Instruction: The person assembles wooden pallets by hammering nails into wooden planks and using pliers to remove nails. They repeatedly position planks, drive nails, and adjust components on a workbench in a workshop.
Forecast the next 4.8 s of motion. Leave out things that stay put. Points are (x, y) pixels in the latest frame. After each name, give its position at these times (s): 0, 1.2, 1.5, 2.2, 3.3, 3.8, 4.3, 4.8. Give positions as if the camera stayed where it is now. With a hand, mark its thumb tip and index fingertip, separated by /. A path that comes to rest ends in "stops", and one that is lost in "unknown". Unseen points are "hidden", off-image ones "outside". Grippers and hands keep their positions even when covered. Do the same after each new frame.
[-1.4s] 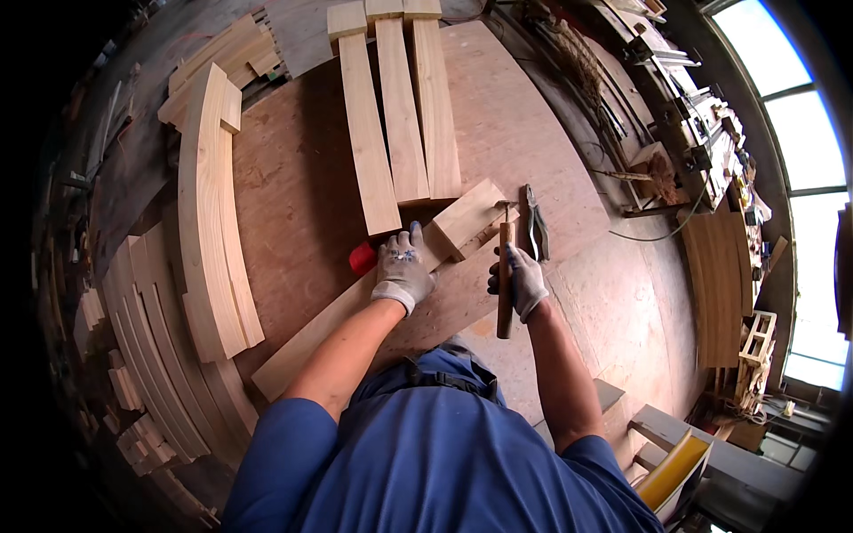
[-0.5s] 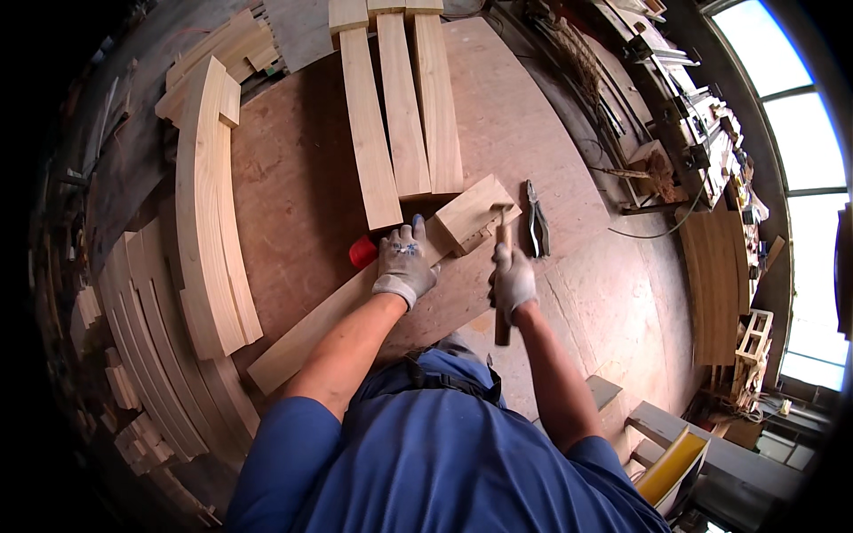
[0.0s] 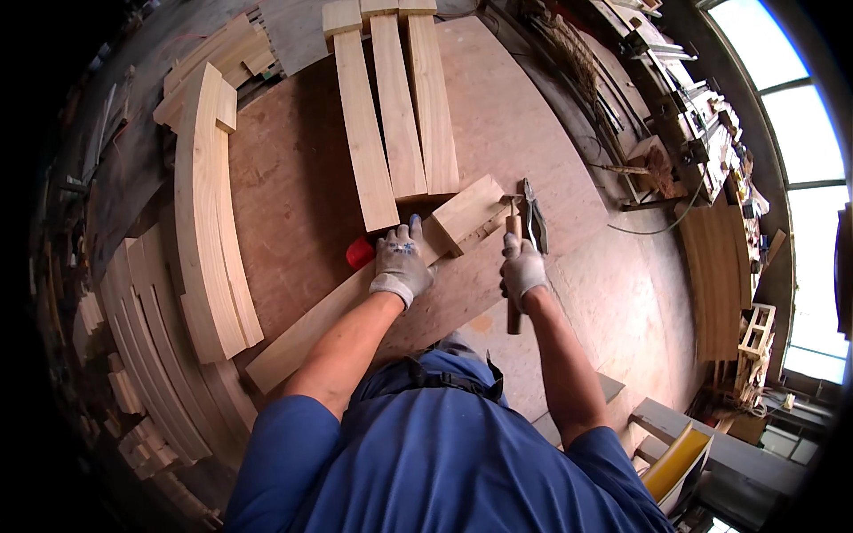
wooden-handled hammer: (513, 260) (489, 281) (497, 289) (495, 287) (514, 282) (508, 274) (487, 301) (498, 310)
right hand: (508, 235)/(506, 258) (481, 257)/(482, 278) (486, 266)/(490, 287) (483, 263)/(487, 285) (507, 257)/(505, 278) (500, 249)/(501, 270) (473, 282)/(483, 298) (483, 292)/(489, 310)

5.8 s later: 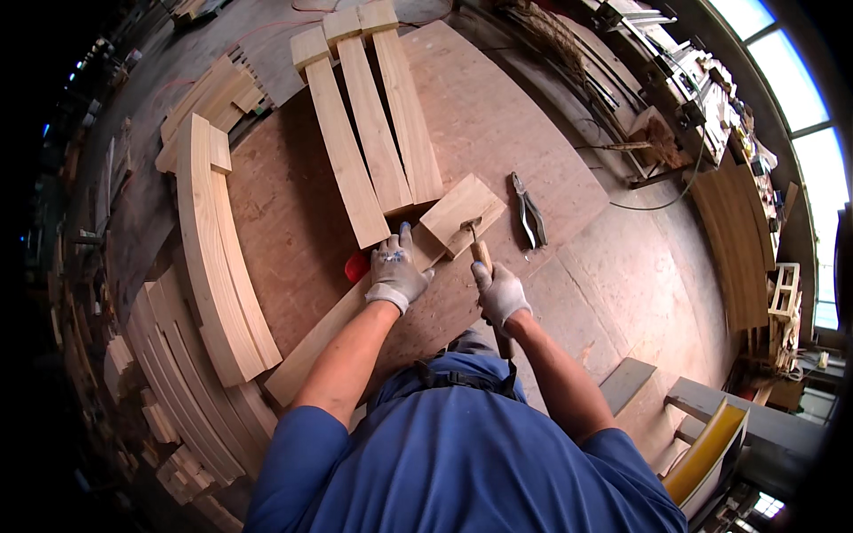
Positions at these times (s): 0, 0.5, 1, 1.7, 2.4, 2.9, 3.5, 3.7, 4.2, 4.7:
wooden-handled hammer: (489, 284) (502, 258) (488, 278) (490, 277) (499, 271) (482, 307) (529, 349) (530, 332) (390, 293) (292, 282)
left hand: (431, 272)/(402, 223) (434, 272)/(405, 224) (432, 272)/(403, 224) (433, 271)/(404, 222) (431, 269)/(403, 221) (432, 267)/(404, 219) (473, 271)/(474, 220) (464, 294)/(472, 244) (394, 282)/(409, 283) (301, 271)/(289, 265)
right hand: (476, 261)/(482, 281) (490, 232)/(492, 256) (479, 252)/(481, 275) (479, 254)/(482, 278) (485, 249)/(490, 270) (467, 288)/(478, 300) (518, 334)/(519, 348) (517, 317)/(520, 330) (402, 326)/(401, 290) (483, 292)/(505, 273)

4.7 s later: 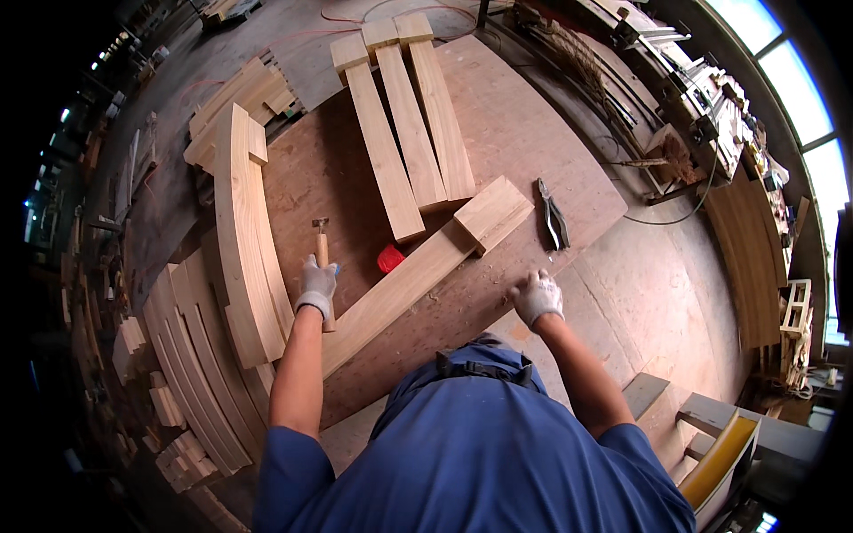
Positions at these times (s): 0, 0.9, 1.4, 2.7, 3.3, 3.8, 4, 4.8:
wooden-handled hammer: (324, 273) (341, 267) stops
black pliers: (553, 215) (553, 215) (553, 215) (512, 298) (500, 291) (503, 287) (503, 287) (539, 281)
curved wooden plank with end block: (411, 280) (417, 289) (438, 312) (450, 291) stops
left hand: (334, 264)/(321, 258) (423, 317)/(398, 277) (437, 333)/(421, 300) (471, 302)/(448, 255) stops
right hand: (510, 292)/(532, 275) (515, 295)/(516, 292) (535, 279)/(537, 277) (511, 307)/(499, 310) (499, 286)/(478, 296) (501, 285)/(478, 296) (497, 285)/(481, 295) (542, 282)/(531, 305)

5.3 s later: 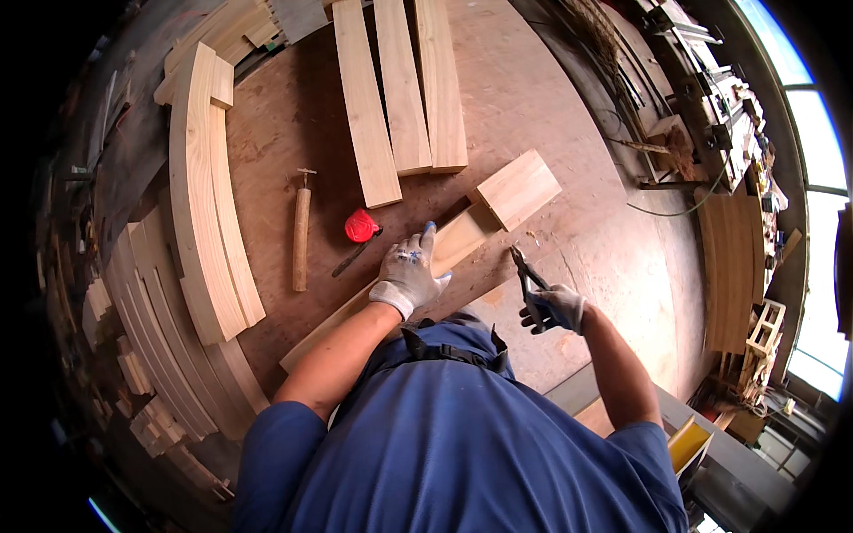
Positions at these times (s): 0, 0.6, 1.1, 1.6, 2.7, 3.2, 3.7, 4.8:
black pliers: (530, 285) (490, 273) (477, 258) (464, 255) (531, 281) (506, 283) (474, 246) (482, 249)
right hand: (531, 292)/(526, 305) (490, 287)/(471, 294) (474, 262)/(452, 272) (463, 246)/(446, 259) (534, 291)/(531, 309) (506, 295)/(492, 302) (471, 250)/(452, 261) (478, 248)/(458, 269)

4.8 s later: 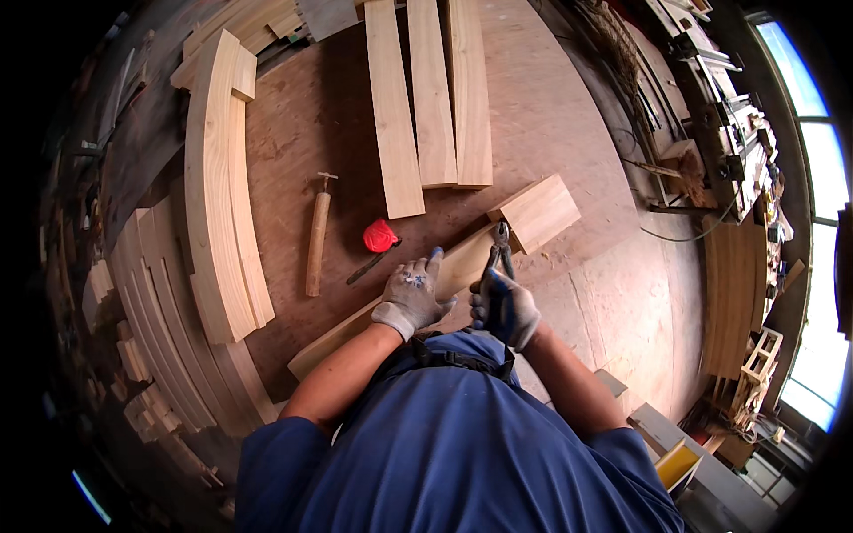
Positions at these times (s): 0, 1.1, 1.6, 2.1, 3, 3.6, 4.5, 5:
black pliers: (498, 269) (526, 313) (532, 321) (550, 265) (552, 251) (525, 294) (539, 244) (545, 230)
curved wooden plank with end block: (437, 277) (430, 276) (385, 291) (382, 299) (380, 307) (386, 303) (383, 302) (377, 306)
left hand: (450, 300)/(434, 248) (451, 298)/(432, 247) (394, 316)/(378, 268) (437, 296)/(407, 253) (440, 291)/(407, 263) (446, 290)/(415, 261) (439, 291)/(411, 261) (450, 289)/(424, 266)
right hand: (495, 268)/(474, 287) (522, 320)/(515, 330) (528, 332)/(518, 338) (553, 289)/(557, 291) (571, 263)/(569, 257) (525, 304)/(516, 309) (549, 267)/(551, 262) (561, 246)/(560, 237)

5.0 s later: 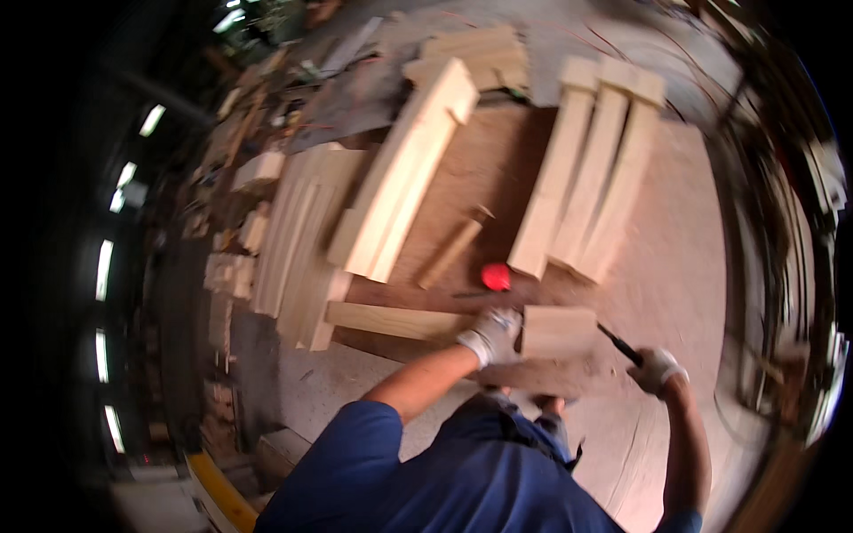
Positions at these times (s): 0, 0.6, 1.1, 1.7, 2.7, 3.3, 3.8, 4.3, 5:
black pliers: (625, 349) (626, 357) (603, 379) (596, 383) (636, 352) (641, 358) (640, 360) (639, 360) (633, 362)
left hand: (522, 353)/(515, 324) (526, 356)/(519, 320) (524, 359)/(520, 323) (525, 359)/(522, 324) (523, 357)/(520, 321) (533, 357)/(534, 324) (529, 361)/(533, 322) (464, 349)/(476, 303) (458, 361)/(460, 327)
right hand: (629, 369)/(635, 363) (620, 369)/(621, 379) (610, 379)/(592, 394) (608, 380)/(585, 393) (628, 353)/(625, 355) (632, 377)/(640, 377) (632, 373)/(647, 373) (634, 370)/(643, 370) (627, 372)/(640, 375)

